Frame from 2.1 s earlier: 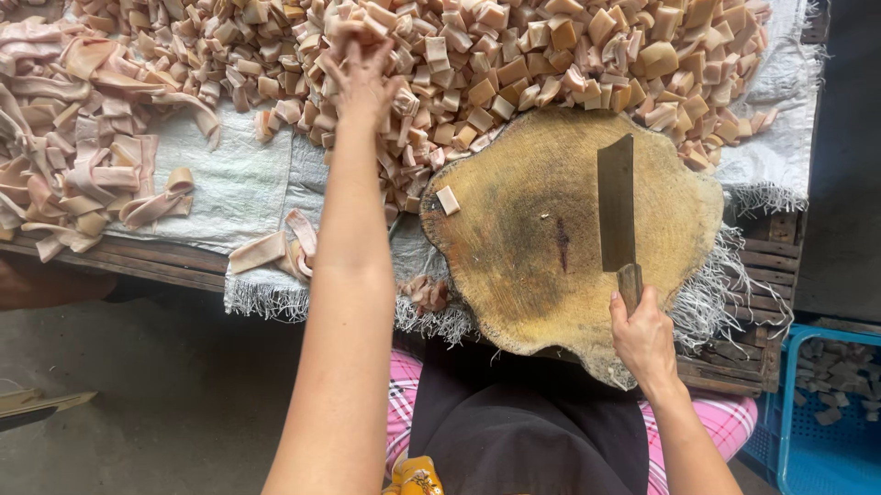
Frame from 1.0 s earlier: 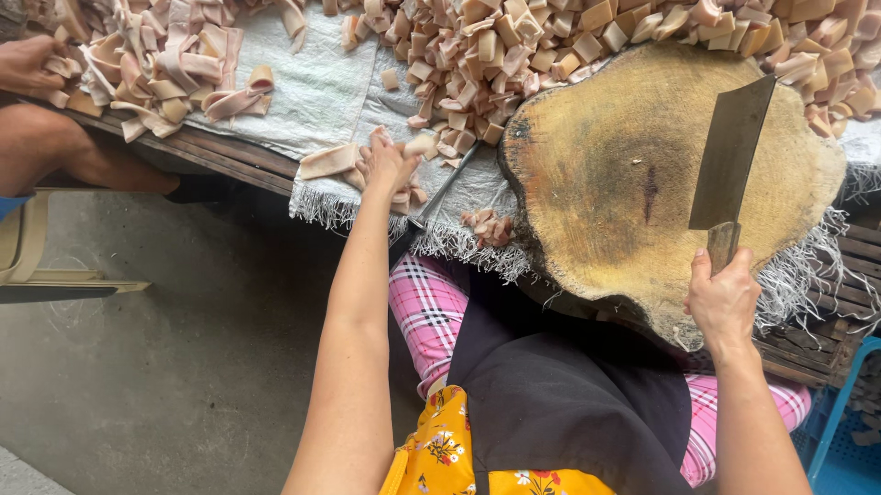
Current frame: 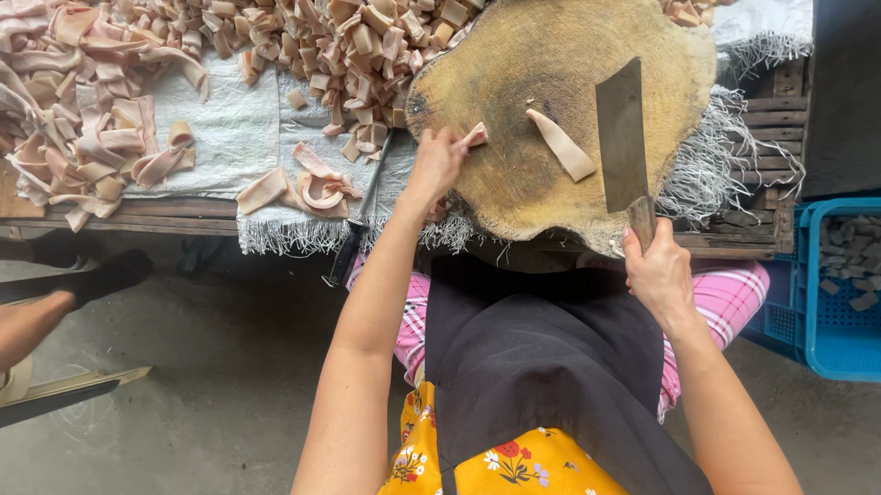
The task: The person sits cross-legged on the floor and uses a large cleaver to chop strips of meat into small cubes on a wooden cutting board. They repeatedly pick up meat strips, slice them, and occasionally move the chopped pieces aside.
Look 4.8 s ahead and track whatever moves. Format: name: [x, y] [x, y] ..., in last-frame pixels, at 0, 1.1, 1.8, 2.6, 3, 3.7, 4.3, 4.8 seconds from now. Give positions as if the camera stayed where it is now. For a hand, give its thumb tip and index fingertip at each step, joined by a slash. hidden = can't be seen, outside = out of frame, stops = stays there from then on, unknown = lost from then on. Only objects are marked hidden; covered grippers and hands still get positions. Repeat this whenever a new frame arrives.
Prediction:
large cleaver: [625, 154] [536, 145] [551, 107] [542, 159] [649, 157] [547, 157] [532, 141] [524, 138]
short pink meat strip: [469, 139] [489, 191] [507, 185] [498, 197] [501, 196] hidden hidden hidden
tapered meat strip: [562, 146] [562, 146] [562, 146] [562, 146] [566, 143] [485, 145] [504, 169] [514, 177]
left hand: [463, 149]/[458, 143] [461, 195]/[459, 191] [491, 189]/[488, 183] [492, 185]/[487, 174] [536, 120]/[544, 109] [472, 152]/[475, 166] [475, 182]/[471, 178] [491, 187]/[483, 186]
right hand: [624, 228]/[641, 231] [569, 221]/[587, 208] [567, 225]/[583, 215] [570, 242]/[579, 238] [639, 233]/[645, 243] [573, 232]/[590, 225] [565, 218]/[583, 205] [554, 226]/[575, 216]

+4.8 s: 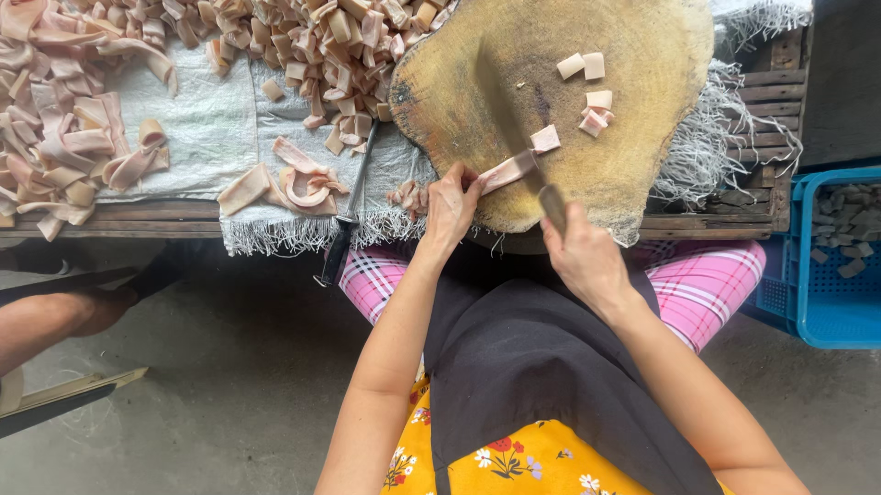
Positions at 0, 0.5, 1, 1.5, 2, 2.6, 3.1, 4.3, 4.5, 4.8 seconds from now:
large cleaver: [512, 131] [503, 133] [499, 140] [577, 160] [548, 150] [538, 138] [526, 147] [526, 170] [562, 147] [557, 149]
tapered meat strip: [504, 172] [496, 180] [478, 174] hidden hidden hidden hidden hidden hidden hidden
pink meat strip: [293, 154] [293, 154] [293, 154] [295, 156] [494, 180] [493, 184] [492, 183] hidden hidden hidden
left hand: [481, 181]/[472, 180] [482, 184]/[480, 179] [376, 175]/[370, 162] [309, 151]/[303, 153] [466, 188]/[464, 182] [467, 190]/[466, 186] [475, 188]/[475, 180] [308, 189]/[292, 171] [315, 196]/[310, 172] [316, 178]/[314, 174]
right hand: [547, 221]/[568, 209] [541, 231]/[561, 208] [545, 245]/[557, 225] [591, 241]/[605, 244] [574, 225]/[592, 216] [577, 218]/[595, 212] [560, 221]/[576, 219] [558, 238]/[578, 230] [577, 222]/[598, 229] [572, 222]/[598, 223]

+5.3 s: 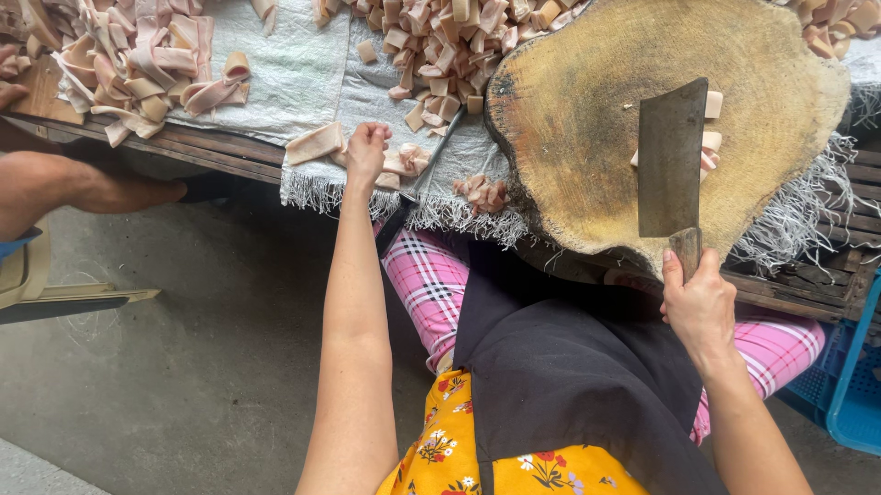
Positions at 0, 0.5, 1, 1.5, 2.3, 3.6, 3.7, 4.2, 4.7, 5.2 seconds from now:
large cleaver: [672, 173] [672, 175] [679, 176] [689, 166] [628, 174] [592, 181] [587, 167] [578, 126] [713, 188] [698, 152]
long meat strip with ragged red end: [391, 154] [406, 147] [471, 143] [613, 179] [651, 189] [643, 188] [652, 186] [652, 186] [647, 185] [596, 180]
left hand: [381, 129]/[385, 127] [406, 140]/[406, 136] [457, 139]/[467, 133] [552, 162]/[557, 153] [568, 179]/[559, 160] [554, 190]/[553, 185] [555, 193]/[554, 189] [464, 187]/[471, 171] [609, 180]/[613, 130] [541, 183]/[529, 178]
right hand: [666, 254]/[688, 261] [666, 255]/[687, 265] [677, 252]/[683, 265] [690, 269]/[694, 267] [649, 272]/[666, 257] [618, 260]/[636, 260] [608, 243]/[625, 242] [596, 203]/[612, 202] [694, 271]/[717, 268] [696, 255]/[715, 246]

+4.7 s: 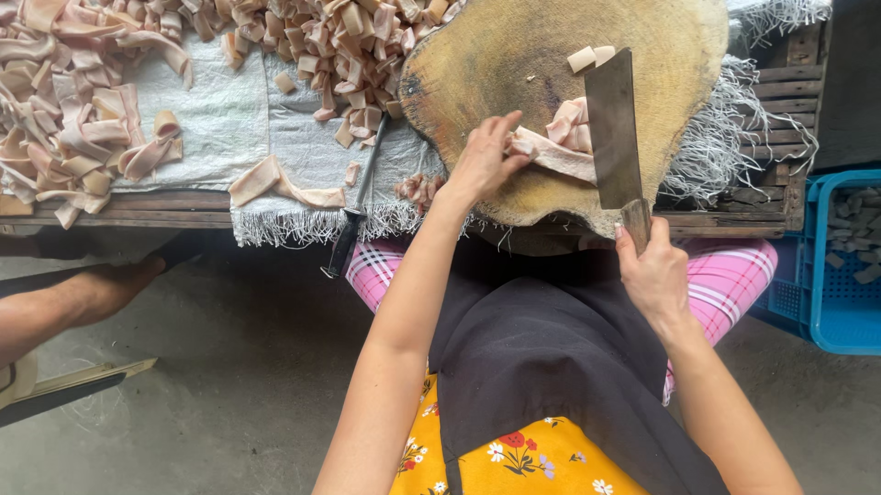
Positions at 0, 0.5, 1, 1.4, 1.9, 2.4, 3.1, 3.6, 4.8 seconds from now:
large cleaver: [615, 143] [586, 113] [538, 124] [545, 88] [573, 87] [555, 88] [504, 138] [536, 95] [500, 148]
long meat strip with ragged red end: [553, 154] [504, 160] [501, 167] [501, 170] [501, 167] [492, 168] [485, 169] [487, 172] [485, 162]
left hand: [526, 157]/[518, 109] [462, 174]/[452, 172] [471, 203]/[459, 193] [471, 205]/[459, 190] [474, 203]/[460, 192] [482, 195]/[469, 181] [483, 195]/[475, 175] [478, 201]/[477, 185] [470, 164]/[475, 146]
right hand: [617, 225]/[639, 217] [607, 210]/[626, 197] [572, 198]/[591, 188] [564, 195]/[591, 183] [576, 201]/[604, 185] [567, 203]/[594, 187] [540, 218]/[563, 207] [553, 219]/[579, 200] [544, 225]/[564, 208]

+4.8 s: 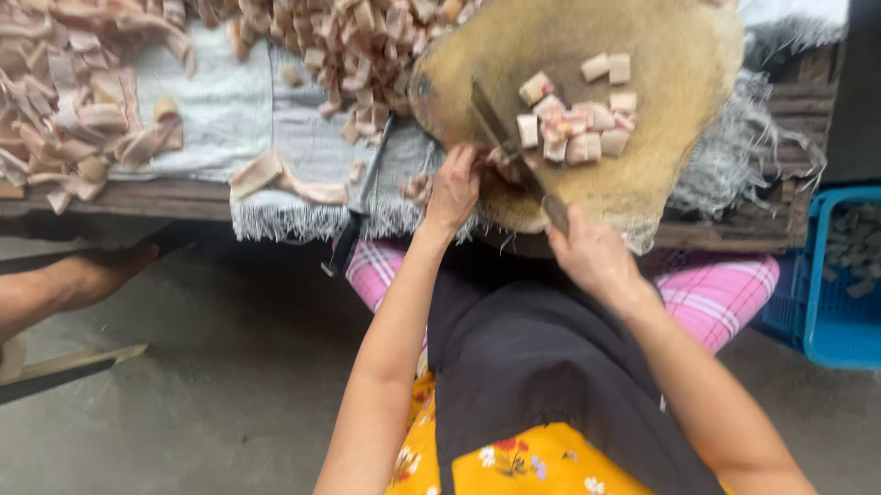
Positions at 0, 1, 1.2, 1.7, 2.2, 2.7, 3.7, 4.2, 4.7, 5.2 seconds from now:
large cleaver: [509, 148] [684, 90] [656, 116] outside [567, 93] [561, 103] [585, 116] [541, 125] [535, 133] [521, 134]
wide pale meat strip: [255, 175] [255, 175] [255, 175] [255, 175] [255, 175] [244, 170] [511, 149] [504, 156] [505, 165] [512, 160]
bunch of chopped meat cubes: [577, 121] [577, 121] [583, 122] outside hidden hidden hidden hidden hidden hidden
left hand: [478, 163]/[484, 146] [536, 154]/[528, 130] [595, 172]/[566, 116] outside unknown
right hand: [550, 228]/[571, 211] [657, 194]/[684, 181] [635, 204]/[662, 191] [459, 68]/[477, 56] [583, 173]/[606, 170] [572, 184]/[599, 179] [609, 200]/[628, 183] [574, 201]/[595, 189] [567, 209]/[587, 198] [557, 209]/[578, 204]

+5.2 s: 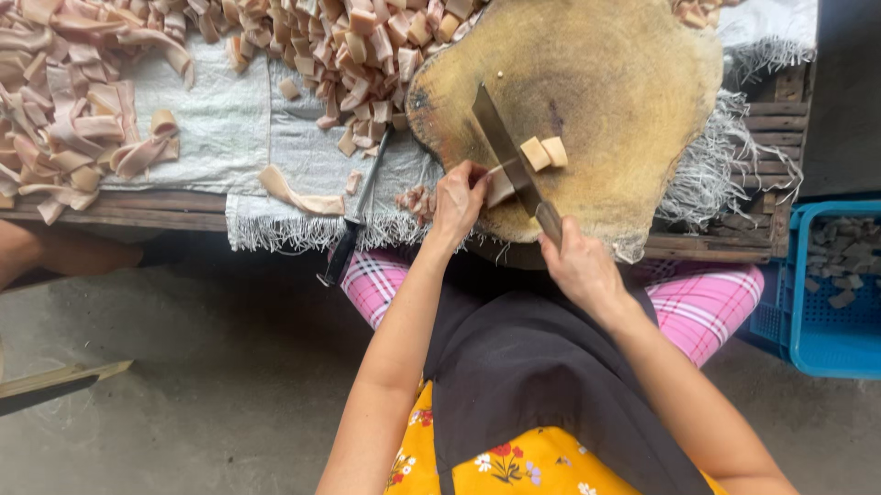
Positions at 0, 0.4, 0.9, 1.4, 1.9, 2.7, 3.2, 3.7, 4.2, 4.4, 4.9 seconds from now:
large cleaver: [509, 158] [542, 150] [507, 153] [522, 149] [610, 163] [603, 130] [578, 153] [569, 153] [563, 156] [608, 109] [579, 113]
long curved meat strip: [296, 198] [296, 198] [296, 198] [296, 198] [293, 188] [532, 192] [521, 194] [526, 196] [530, 195] [548, 188] [531, 191]
left hand: [484, 173]/[482, 168] [492, 187]/[499, 160] [502, 188]/[492, 165] [314, 213]/[303, 207] [304, 182]/[302, 186] [494, 193]/[485, 198] [494, 195]/[489, 192] [509, 197]/[503, 192] [524, 196]/[512, 192] [531, 192]/[515, 192] [509, 200]/[503, 193]
right hand: [545, 231]/[565, 225] [568, 223]/[584, 220] [543, 226]/[564, 219] [556, 243]/[570, 236] [615, 239]/[627, 248] [621, 226]/[641, 213] [605, 233]/[624, 223] [597, 233]/[616, 225] [593, 235]/[612, 224] [603, 231]/[623, 220] [594, 233]/[613, 216]

